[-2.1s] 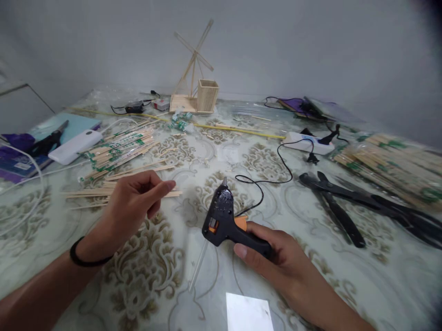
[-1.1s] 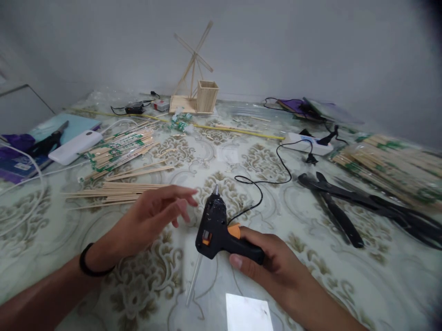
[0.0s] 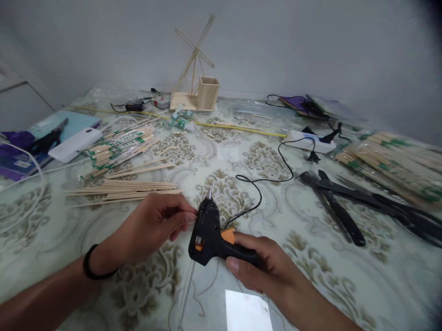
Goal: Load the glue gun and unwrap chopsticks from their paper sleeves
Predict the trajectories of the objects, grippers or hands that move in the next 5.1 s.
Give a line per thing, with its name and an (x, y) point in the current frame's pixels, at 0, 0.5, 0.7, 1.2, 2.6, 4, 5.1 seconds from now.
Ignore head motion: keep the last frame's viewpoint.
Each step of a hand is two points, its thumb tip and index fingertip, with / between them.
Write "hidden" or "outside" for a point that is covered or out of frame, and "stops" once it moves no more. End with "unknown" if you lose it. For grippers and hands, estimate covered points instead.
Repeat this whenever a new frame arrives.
black hot glue gun with orange trigger: (211, 241) (214, 235) (213, 235) (209, 237) (212, 239) (204, 246) (218, 234)
left hand: (195, 215)/(191, 231) (186, 201)/(182, 214) (189, 201)/(175, 223) (196, 214)/(185, 231) (187, 199)/(176, 220) (201, 215)/(197, 229) (157, 168)/(141, 203)
right hand: (221, 254)/(212, 255) (224, 251)/(220, 256) (224, 250)/(219, 255) (219, 255)/(214, 256) (230, 256)/(214, 237) (214, 264)/(209, 261) (231, 251)/(216, 248)

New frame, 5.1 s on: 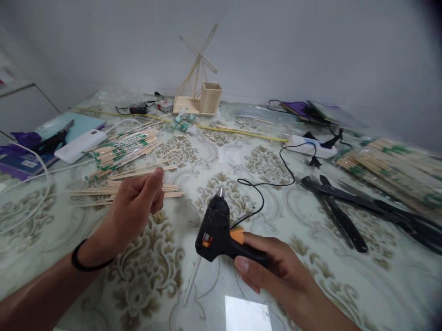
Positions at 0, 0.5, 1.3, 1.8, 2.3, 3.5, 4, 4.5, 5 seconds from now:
black hot glue gun with orange trigger: (220, 236) (223, 233) (311, 185) (297, 183) (242, 216) (229, 243) (239, 228) (237, 226) (239, 216)
left hand: (161, 170)/(145, 204) (184, 190)/(190, 203) (191, 205)/(191, 206) (185, 195)/(173, 217) (183, 197)/(188, 207) (217, 255)/(215, 256) (184, 201)/(189, 200) (168, 176)/(150, 204) (192, 204)/(193, 219)
right hand: (233, 254)/(218, 250) (236, 249)/(219, 243) (324, 212)/(299, 211) (292, 204)/(279, 197) (252, 226)/(245, 231) (236, 251)/(234, 251) (249, 236)/(251, 250) (248, 231)/(250, 247) (248, 224)/(248, 236)

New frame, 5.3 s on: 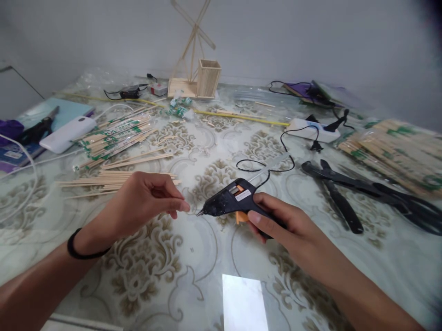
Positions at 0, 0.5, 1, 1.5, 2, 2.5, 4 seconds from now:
black hot glue gun with orange trigger: (237, 200) (238, 198) (237, 202) (238, 200) (240, 197) (226, 205) (231, 200)
left hand: (189, 205)/(181, 206) (179, 189)/(190, 196) (186, 186)/(187, 195) (172, 170)/(159, 192) (186, 187)/(193, 192) (209, 240)/(210, 184) (167, 163)/(170, 157)
right hand: (246, 209)/(244, 220) (247, 209)/(245, 219) (245, 212)/(242, 218) (248, 212)/(245, 222) (251, 206)/(244, 221) (235, 217)/(231, 226) (241, 208)/(242, 227)

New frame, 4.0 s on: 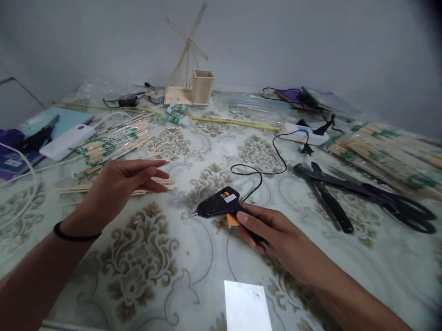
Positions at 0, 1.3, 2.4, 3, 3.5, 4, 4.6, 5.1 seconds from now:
black hot glue gun with orange trigger: (225, 203) (248, 181) (245, 186) (243, 187) (243, 187) (242, 188) (240, 192) (245, 201)
left hand: (163, 169)/(166, 163) (191, 204)/(193, 195) (174, 193)/(179, 190) (175, 191)/(175, 186) (161, 177)/(145, 197) (149, 204)/(161, 205) (163, 174)/(143, 201) (173, 188)/(174, 191)
right hand: (233, 210)/(236, 229) (254, 194)/(247, 204) (250, 199)/(246, 212) (248, 199)/(244, 211) (248, 199)/(243, 211) (247, 200)/(244, 211) (247, 204)/(242, 215) (247, 212)/(238, 215)

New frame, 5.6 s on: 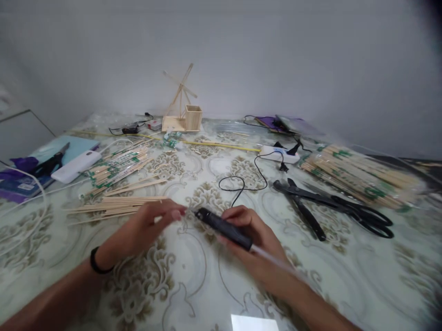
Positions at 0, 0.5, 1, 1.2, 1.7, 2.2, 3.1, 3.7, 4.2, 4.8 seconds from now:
black hot glue gun with orange trigger: (227, 230) (202, 241) (209, 246) (212, 253) (213, 255) (210, 252) (210, 253) (203, 252) (195, 240) (186, 229)
left hand: (181, 213)/(185, 221) (212, 255)/(207, 274) (215, 266)/(211, 289) (215, 275)/(208, 297) (213, 269)/(202, 294) (210, 260)/(196, 287) (204, 249)/(198, 269) (196, 231)/(201, 247) unknown
right hand: (223, 236)/(231, 230) (221, 242)/(203, 239) (202, 254)/(212, 247) (199, 246)/(219, 251) (214, 233)/(226, 256) (219, 229)/(225, 251) (219, 248)/(225, 250) (214, 235)/(217, 247) (213, 238)/(218, 249) (228, 223)/(227, 253)

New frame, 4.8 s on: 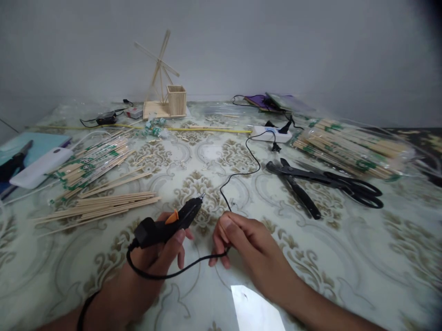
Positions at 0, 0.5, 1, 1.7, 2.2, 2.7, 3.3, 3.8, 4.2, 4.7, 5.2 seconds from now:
black hot glue gun with orange trigger: (173, 227) (178, 229) (150, 211) (127, 202) (164, 230) (190, 249) (185, 237) (173, 216) (180, 221) (179, 221) (181, 227)
left hand: (181, 234)/(187, 240) (187, 235)/(188, 253) (168, 209)/(175, 206) (145, 206)/(155, 200) (178, 230)/(186, 238) (206, 270)/(209, 279) (197, 247)/(202, 266) (181, 221)/(186, 242) (186, 227)/(189, 249) (184, 229)/(189, 248) (185, 236)/(186, 254)
right hand: (217, 217)/(218, 250) (200, 228)/(207, 244) (194, 250)/(218, 276) (202, 245)/(214, 261) (200, 252)/(200, 264) (190, 251)/(204, 249) (208, 220)/(206, 248) (209, 226)/(217, 239) (222, 209)/(241, 249) (221, 212)/(226, 245) (212, 231)/(194, 223)

